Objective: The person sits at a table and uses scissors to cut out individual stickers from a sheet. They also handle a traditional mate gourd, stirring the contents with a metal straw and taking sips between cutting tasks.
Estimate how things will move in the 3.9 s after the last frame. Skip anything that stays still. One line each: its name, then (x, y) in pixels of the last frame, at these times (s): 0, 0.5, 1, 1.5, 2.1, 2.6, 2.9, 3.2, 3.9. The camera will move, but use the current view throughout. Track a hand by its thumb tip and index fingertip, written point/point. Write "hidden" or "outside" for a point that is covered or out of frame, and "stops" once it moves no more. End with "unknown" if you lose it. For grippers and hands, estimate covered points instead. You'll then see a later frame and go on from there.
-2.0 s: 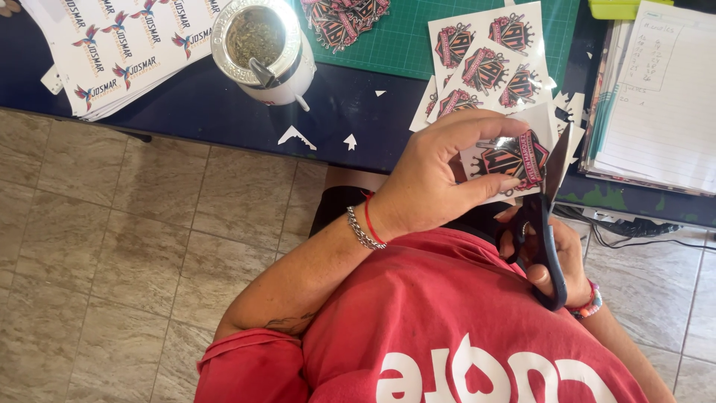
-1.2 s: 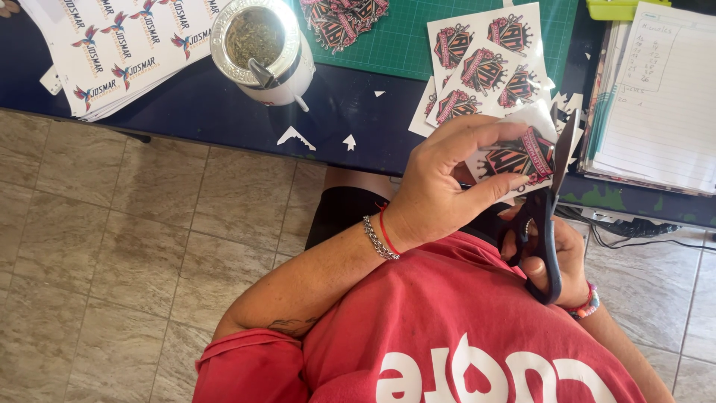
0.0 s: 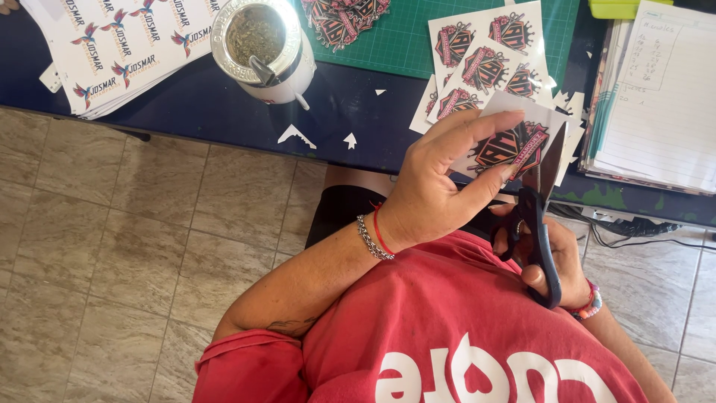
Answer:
dark-handled scissors: (537, 207) (537, 207) (538, 206) (545, 202) (552, 201) (549, 200) (552, 199) (552, 200) (538, 206)
single crown logo sticker piece: (511, 144) (513, 146) (515, 152) (519, 154) (527, 154) (527, 152) (526, 152) (524, 152) (511, 137)
left hand: (508, 164)/(517, 117) (510, 167)/(516, 120) (511, 172)/(519, 125) (521, 178)/(523, 131) (531, 183)/(523, 134) (525, 178)/(518, 133) (517, 174)/(516, 134) (516, 178)/(517, 134) (508, 159)/(504, 112)
right hand: (531, 273)/(512, 232) (530, 270)/(501, 216) (529, 272)/(515, 234) (533, 268)/(522, 233) (535, 265)/(529, 233) (533, 262)/(518, 224) (538, 265)/(524, 231) (538, 266)/(524, 229) (533, 271)/(514, 237)

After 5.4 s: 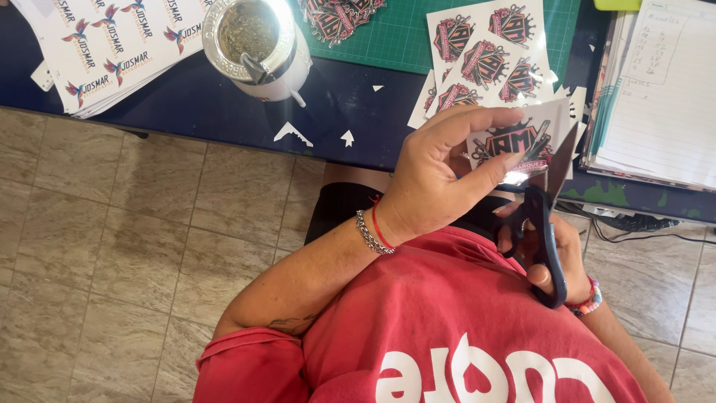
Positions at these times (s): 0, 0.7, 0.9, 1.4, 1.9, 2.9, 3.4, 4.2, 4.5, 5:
dark-handled scissors: (543, 205) (568, 205) (571, 204) (576, 205) (578, 205) (548, 205) (543, 208) (562, 200) (560, 198) (553, 200)
single crown logo sticker piece: (516, 141) (547, 168) (553, 170) (566, 173) (577, 179) (531, 143) (527, 138) (542, 144) (540, 144) (546, 128)
left hand: (515, 156)/(517, 120) (536, 172)/(523, 143) (541, 172)/(527, 146) (554, 177)/(542, 160) (560, 185)/(547, 166) (521, 157)/(517, 120) (520, 152)/(523, 117) (534, 168)/(524, 135) (533, 171)/(522, 137) (526, 160)/(524, 134)
right hand: (539, 276)/(501, 213) (552, 272)/(522, 215) (551, 268)/(541, 239) (545, 264)/(524, 222) (543, 261)/(526, 240) (536, 274)/(514, 225) (535, 277)/(508, 223) (545, 270)/(514, 210) (542, 267)/(516, 209) (540, 270)/(512, 218)

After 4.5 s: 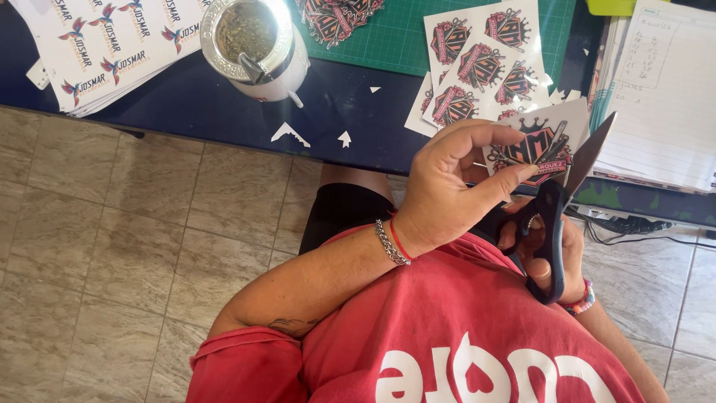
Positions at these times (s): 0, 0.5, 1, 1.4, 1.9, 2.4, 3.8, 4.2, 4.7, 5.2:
dark-handled scissors: (556, 199) (549, 201) (536, 207) (535, 208) (534, 208) (533, 207) (563, 207) (574, 210) (582, 212) (572, 207)
single crown logo sticker piece: (536, 146) (542, 129) (540, 121) (542, 126) (543, 127) (540, 128) (546, 159) (563, 167) (578, 177) (559, 158)
left hand: (529, 171)/(519, 138) (523, 160)/(521, 135) (520, 155)/(517, 118) (518, 159)/(527, 126) (519, 161)/(531, 126) (521, 161)/(529, 126) (529, 163)/(523, 130) (543, 182)/(525, 153) (559, 198)/(525, 175) (527, 164)/(532, 148)
right hand: (538, 268)/(512, 210) (535, 270)/(508, 219) (532, 277)/(498, 217) (534, 276)/(497, 216) (534, 276)/(495, 214) (532, 276)/(498, 220) (548, 279)/(514, 211) (551, 275)/(536, 216) (549, 274)/(545, 242) (544, 272)/(525, 211)

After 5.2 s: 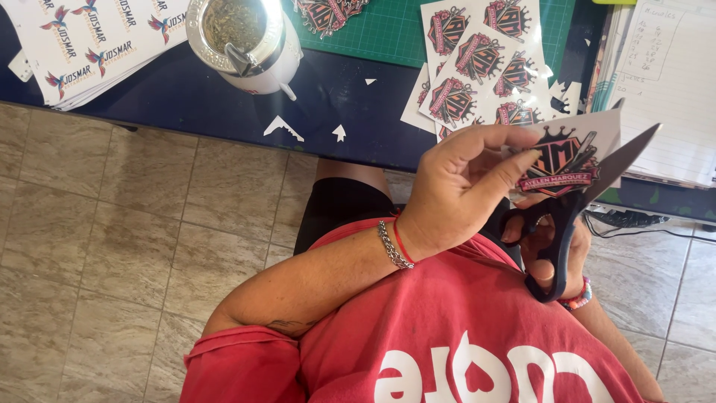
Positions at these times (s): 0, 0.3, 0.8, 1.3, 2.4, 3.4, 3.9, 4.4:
dark-handled scissors: (572, 204) (555, 202) (546, 205) (534, 210) (557, 205) (545, 208) (551, 209) (571, 208)
single crown logo sticker piece: (559, 154) (543, 144) (547, 129) (539, 132) (551, 151) (547, 142) (551, 149) (563, 167)
left hand: (527, 161)/(532, 144) (537, 164)/(537, 115) (530, 154)/(536, 123) (522, 147)/(526, 120) (536, 176)/(534, 156) (527, 156)/(535, 131) (530, 172)/(530, 148) (541, 190)/(549, 175)
right hand: (543, 271)/(523, 208) (536, 274)/(514, 213) (533, 280)/(504, 216) (527, 281)/(498, 220) (537, 276)/(507, 210) (533, 283)/(510, 221) (537, 282)/(504, 209) (541, 276)/(519, 217)

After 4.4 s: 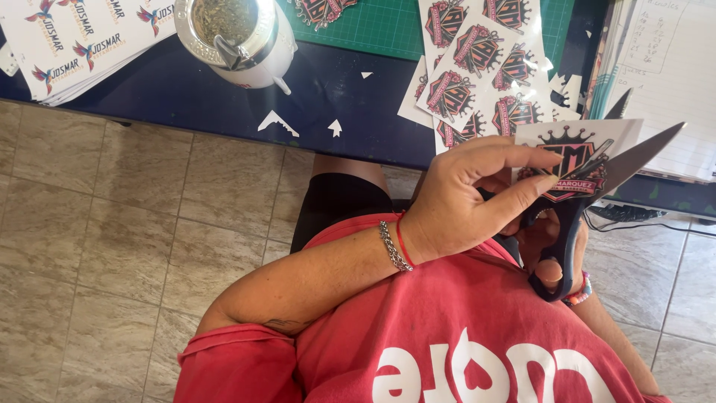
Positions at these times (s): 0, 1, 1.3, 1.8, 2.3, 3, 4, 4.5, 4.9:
dark-handled scissors: (576, 201) (573, 199) (569, 198) (563, 198) (552, 198) (552, 200) (565, 200) (555, 200) (547, 202)
single crown logo sticker piece: (571, 160) (565, 155) (563, 149) (557, 143) (549, 127) (550, 135) (557, 143) (554, 133) (545, 134)
left hand: (548, 184)/(556, 168) (542, 180)/(550, 161) (531, 168)/(543, 147) (529, 167)/(538, 139) (528, 156)/(528, 116) (529, 163)/(533, 124) (542, 178)/(524, 154) (530, 156)/(538, 124) (532, 145)/(538, 123)
right hand: (545, 271)/(522, 211) (545, 269)/(536, 221) (542, 267)/(521, 203) (540, 267)/(518, 206) (536, 272)/(518, 218) (538, 276)/(505, 199) (542, 272)/(524, 223) (538, 274)/(511, 208) (534, 277)/(505, 211)

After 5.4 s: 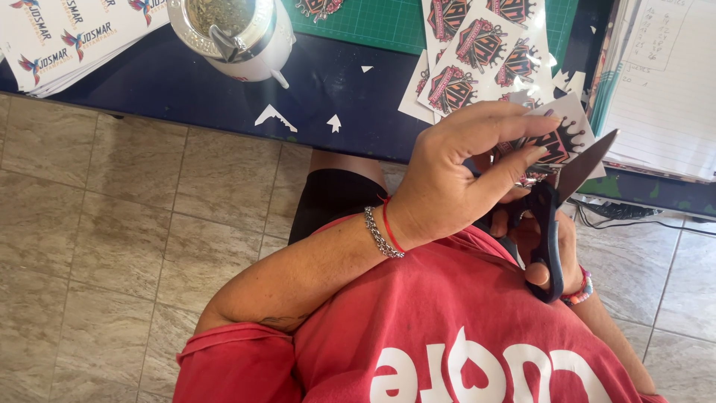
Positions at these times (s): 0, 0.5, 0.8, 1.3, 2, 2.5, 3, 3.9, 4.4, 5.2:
dark-handled scissors: (549, 201) (548, 201) (559, 202) (576, 198) (578, 194) (570, 189) (535, 150) (525, 173) (524, 175) (528, 170)
single crown logo sticker piece: (550, 141) (548, 139) (552, 148) (564, 165) (570, 170) (560, 159) (493, 90) (483, 107) (482, 112) (489, 110)
left hand: (533, 152)/(547, 126) (531, 150)/(543, 122) (540, 161)/(536, 141) (560, 175)/(509, 156) (569, 178)/(557, 151) (557, 169)/(541, 143) (498, 97)/(493, 90) (486, 122)/(500, 106) (487, 129)/(503, 110) (496, 124)/(509, 107)
right hand: (541, 279)/(500, 200) (540, 279)/(502, 202) (543, 280)/(508, 205) (543, 268)/(527, 202) (540, 261)/(530, 209) (533, 254)/(528, 218) (527, 216)/(491, 172) (536, 237)/(490, 185) (532, 237)/(492, 191) (519, 231)/(500, 199)

